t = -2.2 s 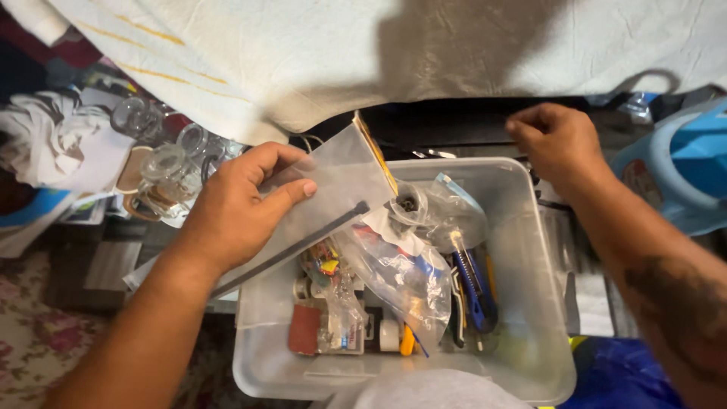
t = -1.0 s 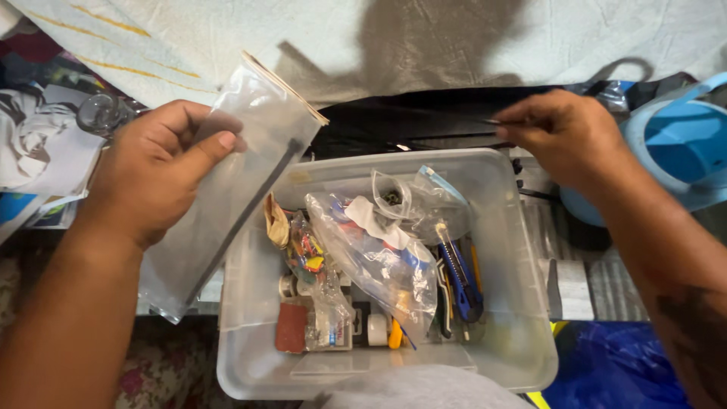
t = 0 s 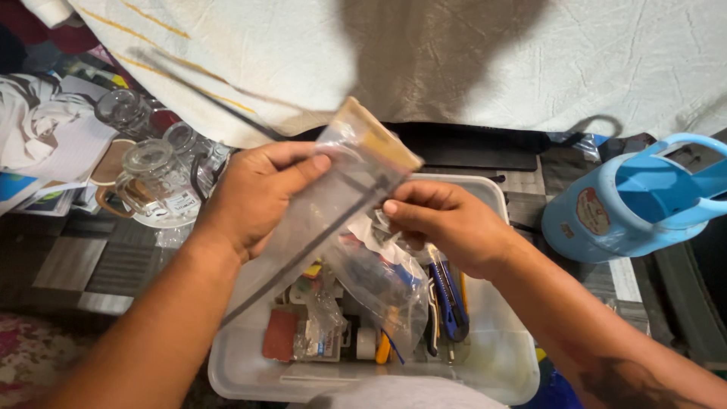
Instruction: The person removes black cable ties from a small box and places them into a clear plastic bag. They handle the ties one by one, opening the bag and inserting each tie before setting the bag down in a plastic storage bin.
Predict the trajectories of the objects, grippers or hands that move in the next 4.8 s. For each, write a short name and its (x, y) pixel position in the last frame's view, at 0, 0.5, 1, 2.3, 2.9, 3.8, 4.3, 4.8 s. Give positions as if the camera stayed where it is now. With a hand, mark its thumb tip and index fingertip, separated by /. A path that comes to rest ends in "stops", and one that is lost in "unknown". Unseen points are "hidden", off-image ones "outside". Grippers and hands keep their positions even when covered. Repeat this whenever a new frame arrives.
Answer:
long clear cable tie bag with yellow label: (298, 227) (240, 237) (288, 240) (199, 195) (200, 203) (257, 214) (258, 202) (258, 183)
long black cable tie: (278, 139) (397, 155) (445, 164) (468, 121) (468, 125) (484, 128) (461, 136) (402, 153)
left hand: (321, 164)/(335, 156) (251, 145)/(258, 134) (306, 166)/(315, 157) (204, 135)/(215, 128) (260, 130)/(266, 125) (331, 199)/(344, 162) (322, 189)/(334, 148) (317, 158)/(332, 125)
right hand: (397, 206)/(392, 213) (494, 158)/(499, 166) (421, 163)/(409, 161) (483, 111)/(468, 120) (453, 124)/(437, 127) (407, 160)/(400, 158) (468, 124)/(444, 131) (468, 117)/(453, 132)

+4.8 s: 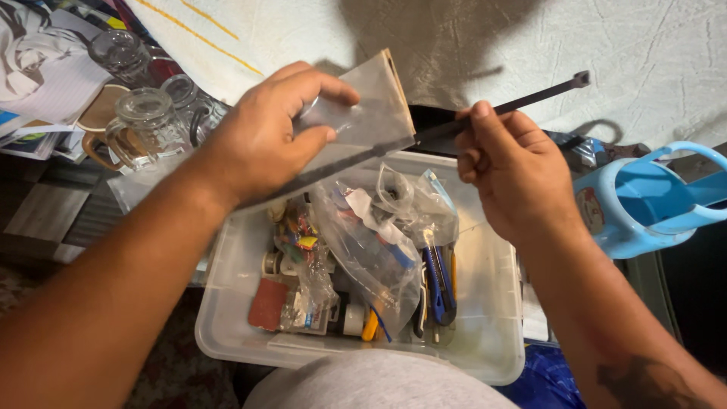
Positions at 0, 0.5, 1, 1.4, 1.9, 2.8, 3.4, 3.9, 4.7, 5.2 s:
long clear cable tie bag with yellow label: (267, 153) (252, 145) (256, 139) (264, 137) (265, 142) (263, 142) (268, 143) (266, 139) (280, 152) (272, 154)
long black cable tie: (415, 139) (361, 147) (347, 153) (314, 167) (293, 171) (280, 169) (274, 170) (266, 170) (273, 179) (265, 186)
left hand: (330, 134)/(349, 101) (320, 118)/(348, 92) (322, 117)/(358, 91) (334, 115)/(372, 82) (342, 111)/(384, 85) (353, 114)/(395, 90) (358, 124)/(399, 88) (346, 113)/(347, 79) (389, 163)/(380, 124) (369, 165)/(364, 112)
right hand: (486, 108)/(469, 123) (506, 102)/(493, 103) (500, 115)/(502, 102) (461, 127)/(462, 112) (445, 137)/(442, 125) (425, 154)/(425, 136) (431, 156)/(422, 154) (432, 164)/(419, 164) (428, 164)/(420, 146) (486, 156)/(482, 154)

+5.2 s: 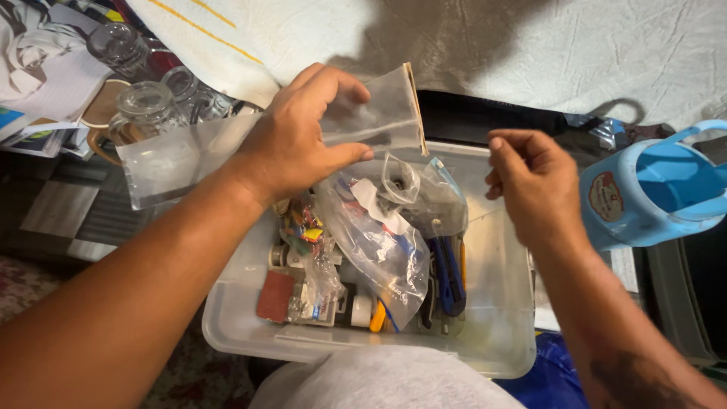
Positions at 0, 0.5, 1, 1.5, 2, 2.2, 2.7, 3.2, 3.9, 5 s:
long clear cable tie bag with yellow label: (267, 145) (269, 147) (262, 145) (260, 146) (252, 160) (246, 164) (243, 162) (249, 165) (267, 165) (262, 161)
clear plastic storage bin of tools: (373, 256) (373, 256) (373, 256) (373, 256) (373, 256) (373, 256) (370, 253) (366, 268) (385, 272) (367, 266)
left hand: (369, 153)/(361, 97) (361, 150)/(352, 84) (368, 155)/(371, 74) (367, 154)/(370, 78) (360, 156)/(365, 95) (357, 163)/(362, 103) (358, 162)/(363, 108) (362, 172)/(367, 128) (363, 174)/(361, 137) (367, 173)/(367, 136)
right hand: (494, 139)/(490, 136) (507, 163)/(510, 163) (488, 178)/(480, 177) (487, 183)/(490, 169) (500, 173)/(501, 170) (504, 153)/(498, 158) (491, 169)/(487, 165) (500, 173)/(501, 186) (449, 177)/(451, 160) (495, 141)/(502, 132)

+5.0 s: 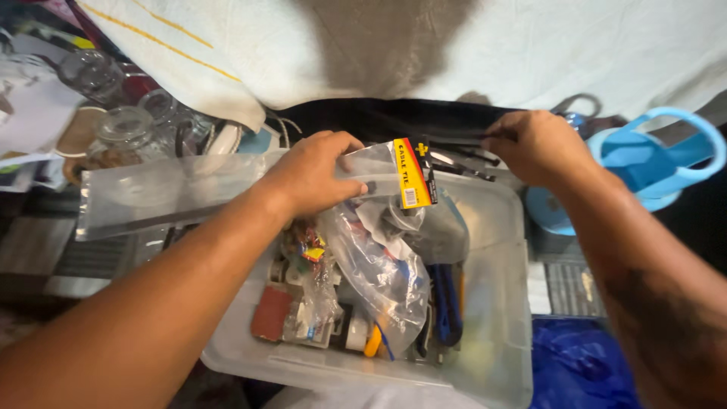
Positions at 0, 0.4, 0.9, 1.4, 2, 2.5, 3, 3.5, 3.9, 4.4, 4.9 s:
long clear cable tie bag with yellow label: (256, 185) (254, 191) (241, 186) (252, 179) stops
long black cable tie: (415, 123) (426, 115) (414, 123) (394, 153) (318, 197) (331, 231) (337, 255) (341, 262) (353, 245) (383, 218) (354, 260)
left hand: (362, 189)/(359, 152) (365, 187)/(362, 140) (359, 186)/(350, 153) (399, 161)/(403, 172) (219, 126)/(224, 174) (203, 175)/(191, 246) (223, 194)/(201, 240) (233, 200)/(208, 243) (205, 193)/(209, 226) (272, 178)/(275, 186) (302, 190)/(315, 203)
right hand: (483, 144)/(489, 135) (499, 158)/(503, 155) (483, 175)/(479, 169) (422, 173)/(420, 170) (376, 211)/(387, 207) (397, 208)/(392, 207) (395, 242)/(391, 241) (396, 249)/(395, 246) (406, 240)/(403, 236) (374, 233)/(368, 214) (329, 268)/(338, 269)

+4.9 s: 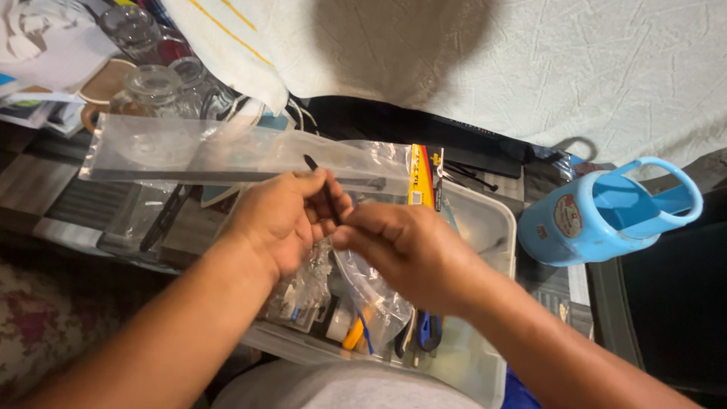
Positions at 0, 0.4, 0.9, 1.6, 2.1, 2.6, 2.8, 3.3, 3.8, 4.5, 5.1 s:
long black cable tie: (358, 244) (351, 265) (372, 227) (316, 170) (299, 156) (301, 153) (302, 168) (307, 176) (335, 203) (317, 200) (352, 175)
left hand: (321, 172)/(331, 186) (331, 183)/(336, 196) (280, 134)/(295, 141) (300, 156)/(320, 165) (286, 148)/(301, 154) (287, 137)/(305, 145) (289, 132)/(315, 145) (291, 145)/(307, 158) (257, 159)/(267, 177) (226, 147)/(244, 153) (247, 160)/(245, 157)
right hand: (340, 241)/(345, 246) (328, 281)/(346, 278) (354, 242)/(358, 241) (341, 219)/(340, 218) (325, 200)/(321, 221) (320, 181)/(310, 195) (325, 185)/(309, 206) (329, 208)/(330, 216) (390, 222)/(386, 221) (383, 243)/(383, 247) (482, 189)/(477, 192)

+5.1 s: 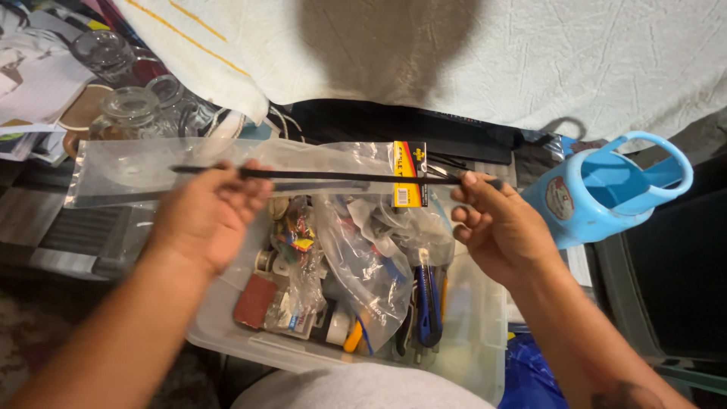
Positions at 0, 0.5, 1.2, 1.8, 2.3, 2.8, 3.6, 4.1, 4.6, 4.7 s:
long black cable tie: (338, 176) (439, 180) (530, 169) (535, 160) (521, 154) (449, 145) (400, 154) (301, 176) (292, 178) (276, 182)
left hand: (232, 168)/(230, 165) (337, 188)/(340, 195) (320, 153)/(307, 169) (312, 170)/(288, 93) (320, 181)/(302, 91) (321, 186)/(306, 112) (321, 183)/(302, 113) (314, 186)/(298, 124) (311, 189)/(292, 127) (311, 189)/(292, 128)
right hand: (468, 181)/(464, 184) (467, 178)/(462, 180) (546, 168)/(541, 169) (548, 158)/(545, 163) (516, 148)/(515, 154) (413, 153)/(410, 150) (501, 128)/(488, 134) (428, 150)/(418, 153) (417, 149)/(426, 154) (402, 154)/(410, 155)

